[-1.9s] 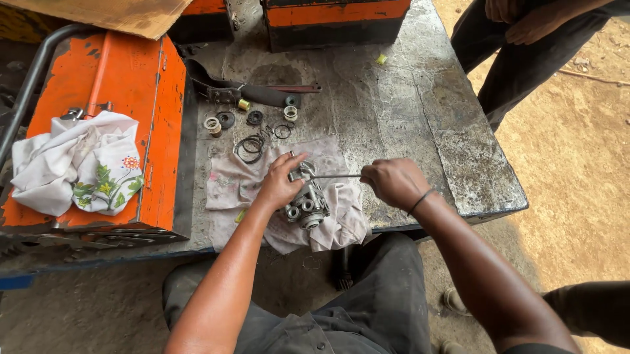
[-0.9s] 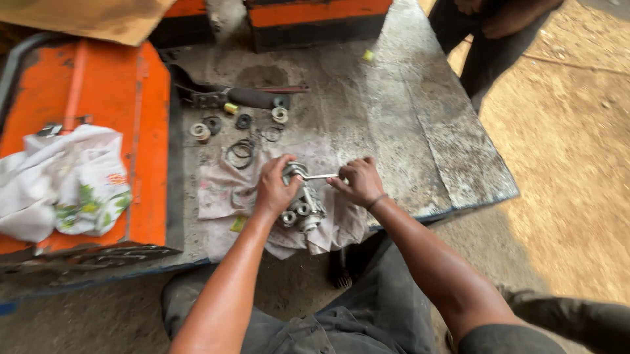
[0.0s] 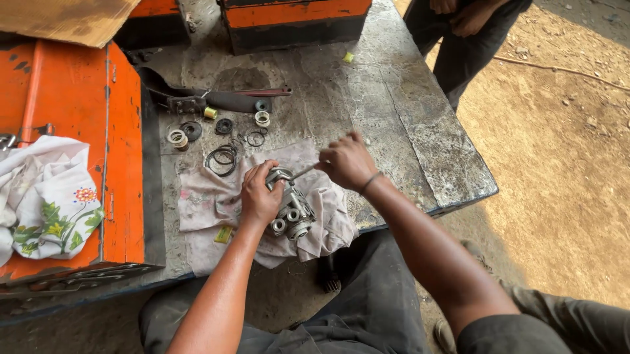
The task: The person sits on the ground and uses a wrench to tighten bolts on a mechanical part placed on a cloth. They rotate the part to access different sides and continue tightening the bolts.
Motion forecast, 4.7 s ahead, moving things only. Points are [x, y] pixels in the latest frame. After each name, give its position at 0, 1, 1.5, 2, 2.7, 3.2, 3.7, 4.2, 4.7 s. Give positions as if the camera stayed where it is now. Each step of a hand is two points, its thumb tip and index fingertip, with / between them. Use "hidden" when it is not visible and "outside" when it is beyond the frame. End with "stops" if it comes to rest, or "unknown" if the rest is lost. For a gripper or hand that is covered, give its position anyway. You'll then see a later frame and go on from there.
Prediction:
silver offset ring wrench: [315, 166] [327, 168] [314, 154] [307, 156] [339, 176] [319, 159] [318, 158] [331, 162] [343, 162]
grey metal valve assembly: [290, 206] [298, 206] [299, 208] [299, 207] [300, 210] [292, 207] [296, 210] [298, 212] [300, 198]
left hand: [281, 179]/[275, 164] [289, 179]/[285, 163] [292, 180]/[286, 165] [287, 180]/[284, 165] [295, 184]/[292, 168] [288, 182]/[281, 165] [289, 182]/[285, 165] [292, 187]/[288, 170] [280, 178]/[275, 150]
right hand: [315, 166]/[323, 167] [316, 173]/[327, 170] [309, 166]/[329, 156] [318, 154]/[344, 143] [331, 178]/[358, 179] [320, 165]/[356, 154] [320, 164]/[354, 151] [328, 164]/[362, 157] [342, 169]/[368, 165]

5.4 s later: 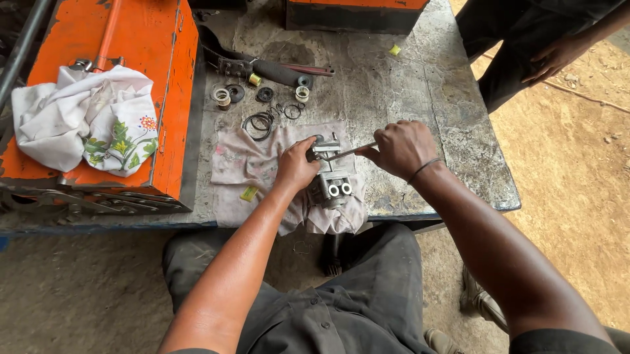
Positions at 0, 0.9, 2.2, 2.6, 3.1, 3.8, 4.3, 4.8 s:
silver offset ring wrench: [364, 148] [365, 152] [365, 150] [359, 153] [359, 145] [355, 161] [355, 156] [347, 143]
left hand: [318, 161]/[314, 134] [318, 161]/[310, 137] [316, 163]/[308, 140] [313, 159]/[307, 137] [313, 161]/[310, 138] [310, 163]/[307, 141] stops
right hand: [359, 153]/[395, 158] [380, 136]/[372, 141] [374, 138]/[368, 143] [376, 138]/[366, 144] [369, 130]/[361, 136] [370, 151]/[361, 154] [367, 146]/[359, 151] [347, 136]/[337, 146]

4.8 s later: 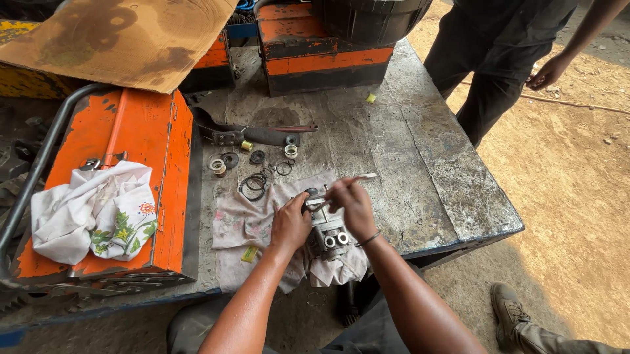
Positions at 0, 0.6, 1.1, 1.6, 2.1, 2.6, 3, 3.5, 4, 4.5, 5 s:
silver offset ring wrench: [340, 191] [332, 197] [320, 197] [351, 195] [334, 202] [350, 200] [364, 207] [340, 197] [360, 198] [366, 206] [370, 214]
left hand: [305, 213]/[303, 193] [300, 213]/[298, 193] [306, 213]/[303, 192] [312, 215]/[305, 193] [307, 214]/[309, 194] [309, 218]/[307, 198] [315, 215]/[313, 196] [305, 212]/[308, 193] [322, 214]/[320, 191] [318, 222]/[323, 199] [313, 227]/[322, 202]
right hand: [338, 184]/[331, 194] [331, 186]/[325, 195] [316, 192]/[322, 202] [362, 175]/[359, 186] [327, 202]/[337, 193] [349, 201]/[370, 198] [369, 208]/[382, 206] [351, 187]/[375, 192] [365, 201]/[399, 203] [366, 206]/[405, 213] [368, 212]/[402, 216]

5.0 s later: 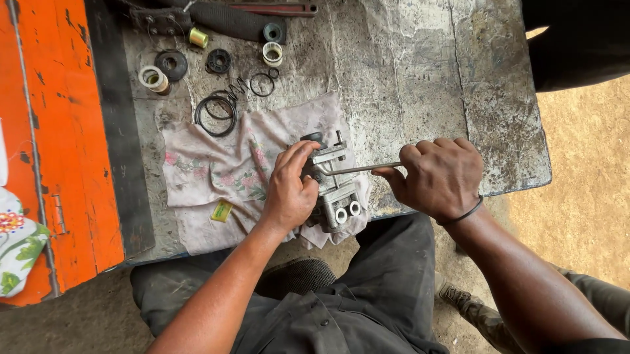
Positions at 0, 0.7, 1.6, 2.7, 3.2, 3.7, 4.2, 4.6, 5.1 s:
silver offset ring wrench: [378, 167] [369, 165] [350, 171] [245, 192] [244, 199] [244, 198] [246, 206] [230, 215] [230, 215]
grey metal valve assembly: [333, 189] [325, 182] [320, 181] [320, 181] [320, 181] [319, 180] [320, 190] [327, 182] [372, 175]
white cloth with flower and leaf print: [16, 236] [16, 236] [16, 236] [16, 236] [16, 236] [16, 236] [16, 236] [16, 236] [19, 183]
left hand: [303, 178]/[315, 145] [300, 151]/[302, 122] [285, 186]/[281, 174] [250, 173]/[242, 172] [255, 204]/[244, 204] [267, 210]/[250, 206] [273, 222]/[258, 214] [114, 216]/[37, 178] [42, 159]/[49, 167]
right hand: [377, 166]/[419, 174] [367, 164]/[402, 165] [365, 172]/[377, 170] unknown

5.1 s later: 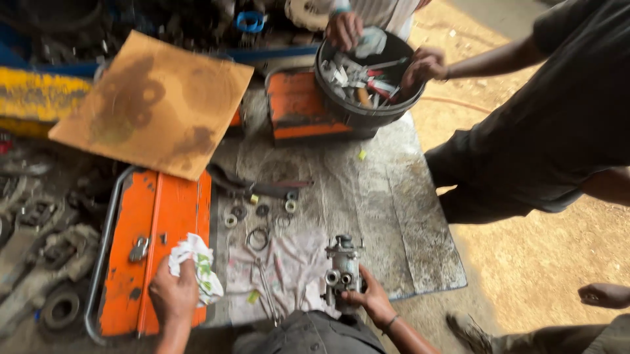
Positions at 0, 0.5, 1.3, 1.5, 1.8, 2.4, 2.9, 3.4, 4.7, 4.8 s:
grey metal valve assembly: [344, 270] [355, 248] [371, 250] [373, 263] [373, 264] [388, 288] [391, 285] [406, 311] [395, 293] [395, 291]
white cloth with flower and leaf print: [196, 267] [321, 249] [323, 251] [334, 267] [342, 277] [350, 313] [358, 313] [362, 317] [353, 299] [352, 296]
stained pale pink cloth: [281, 273] [281, 273] [281, 273] [281, 273] [281, 273] [281, 273] [281, 273] [297, 271] [312, 268] [307, 258]
left hand: [188, 257]/[186, 260] [324, 270]/[324, 237] [321, 250]/[326, 238] [327, 286]/[341, 254] [337, 301]/[343, 258] [342, 307]/[342, 289] [359, 309]/[351, 290] [288, 306]/[285, 300] [318, 300]/[310, 290] [334, 280]/[335, 269]
right hand: [344, 295]/[356, 266] [380, 261]/[352, 248] [402, 252]/[372, 242] [400, 262]/[366, 260] [394, 268]/[363, 261] [415, 283]/[377, 292] [416, 280]/[382, 290] [437, 315]/[406, 316] [421, 293]/[385, 298] [421, 291]/[385, 296]

